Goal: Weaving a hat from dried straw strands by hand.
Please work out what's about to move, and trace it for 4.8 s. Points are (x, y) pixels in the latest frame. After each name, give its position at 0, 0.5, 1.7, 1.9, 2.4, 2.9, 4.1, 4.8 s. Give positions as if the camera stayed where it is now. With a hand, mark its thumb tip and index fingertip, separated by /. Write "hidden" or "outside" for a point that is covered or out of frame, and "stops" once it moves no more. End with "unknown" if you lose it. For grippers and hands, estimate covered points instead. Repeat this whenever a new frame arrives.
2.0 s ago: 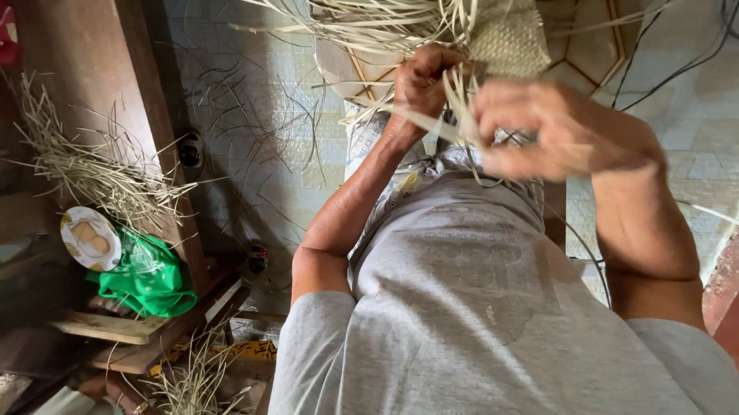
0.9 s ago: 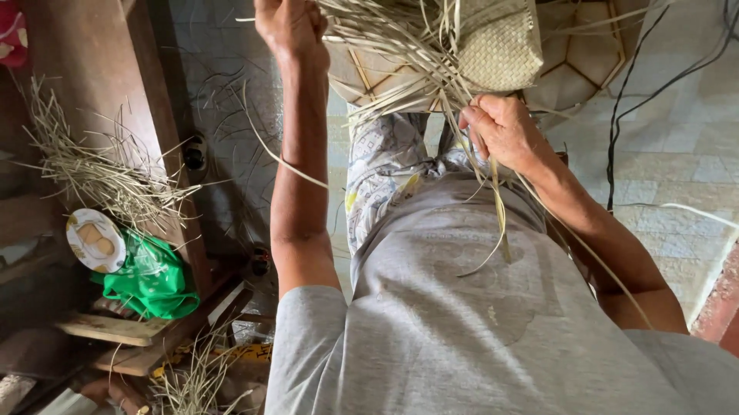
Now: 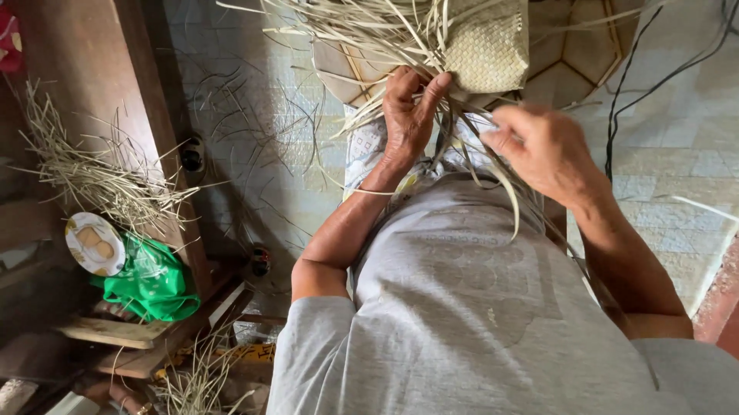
partly woven straw hat with loose strands: (466, 44) (471, 55) (450, 34) (460, 45) (452, 48) (454, 49) (453, 44) (447, 29)
left hand: (451, 82)/(442, 89) (445, 92)/(449, 85) (430, 80)/(430, 83) (437, 70)/(433, 83) (398, 97)/(398, 118) (406, 94)/(403, 89) (423, 95)/(418, 99) (423, 92)/(422, 90)
right hand: (487, 133)/(497, 124) (489, 97)/(527, 33) (436, 85)/(438, 80) (391, 201)/(398, 204) (474, 75)/(476, 47) (477, 77)/(481, 48) (448, 102)/(426, 106) (423, 80)/(424, 88)

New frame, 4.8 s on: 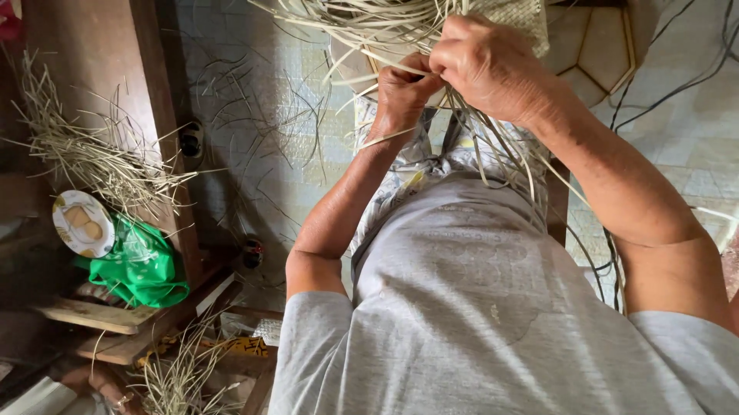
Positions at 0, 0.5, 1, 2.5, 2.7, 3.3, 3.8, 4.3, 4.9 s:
partly woven straw hat with loose strands: (473, 14) (462, 9) (472, 11) (489, 29) (492, 29) (493, 28) (482, 22) (478, 21) (487, 20)
left hand: (442, 79)/(442, 77) (440, 63)/(443, 57) (435, 73)/(440, 66) (457, 72)/(461, 67) (455, 69)/(460, 62) (459, 71)/(463, 64) (457, 71)/(440, 95) (461, 73)/(464, 57) (463, 73)/(470, 59)
right hand: (445, 66)/(445, 74) (442, 63)/(445, 63) (444, 65)/(450, 75) (506, 66)/(521, 91) (499, 75)/(487, 82) (477, 92)/(485, 103) (461, 97)/(448, 76) (458, 60)/(460, 55) (466, 72)/(463, 54)

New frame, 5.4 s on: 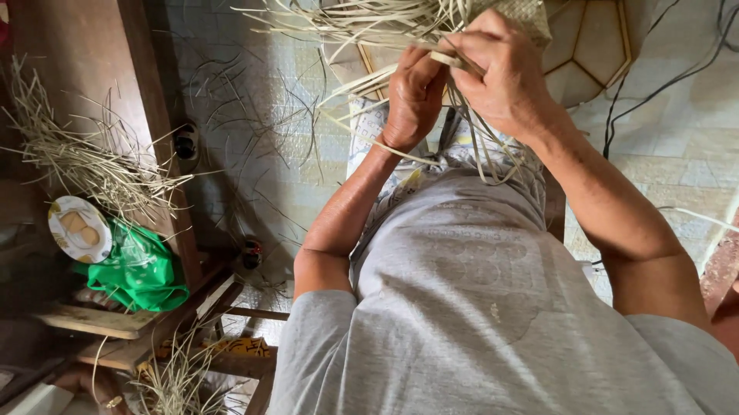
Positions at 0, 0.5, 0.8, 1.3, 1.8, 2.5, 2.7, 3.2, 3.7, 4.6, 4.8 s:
partly woven straw hat with loose strands: (478, 14) (478, 19) (483, 17) (482, 17) (446, 21) (439, 30) (443, 25) (471, 28) (474, 24) (467, 46) (460, 42)
left hand: (450, 68)/(457, 59) (450, 59)/(452, 54) (451, 62)/(456, 53) (457, 70)/(454, 67) (447, 70)/(450, 76) (446, 70)/(443, 78) (431, 62)/(441, 54) (442, 62)/(451, 54) (454, 69)/(443, 76) (453, 70)/(455, 62) (453, 68)/(456, 55)
right hand: (457, 61)/(444, 44) (460, 95)/(471, 105) (473, 75)/(480, 76) (469, 60)/(451, 58) (441, 56)/(494, 53) (427, 52)/(420, 39) (448, 72)/(457, 71) (480, 61)/(486, 61) (480, 83)/(483, 85) (461, 43)/(481, 42) (460, 47)/(461, 49)

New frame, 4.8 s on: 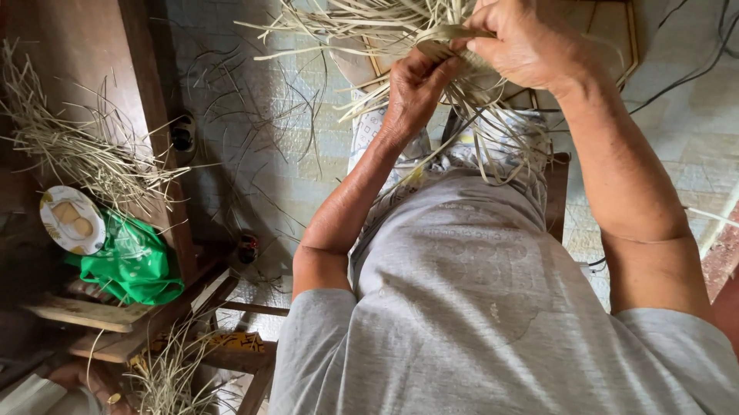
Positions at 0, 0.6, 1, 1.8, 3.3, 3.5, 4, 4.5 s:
partly woven straw hat with loose strands: (466, 39) (473, 21) (478, 28) (473, 29) (471, 29) (483, 37) (500, 41) (504, 39)
left hand: (459, 66)/(461, 53) (450, 56)/(456, 56) (454, 58)/(451, 55) (421, 29)/(422, 20) (461, 75)/(453, 76) (466, 76)/(461, 73) (482, 79)/(466, 67) (482, 82)/(479, 73)
right hand: (466, 44)/(467, 46) (473, 75)/(487, 74) (604, 46)/(506, 156) (458, 94)/(461, 103) (503, 25)/(537, 12) (526, 66)/(544, 33) (549, 67)/(565, 28) (552, 61)/(573, 25)

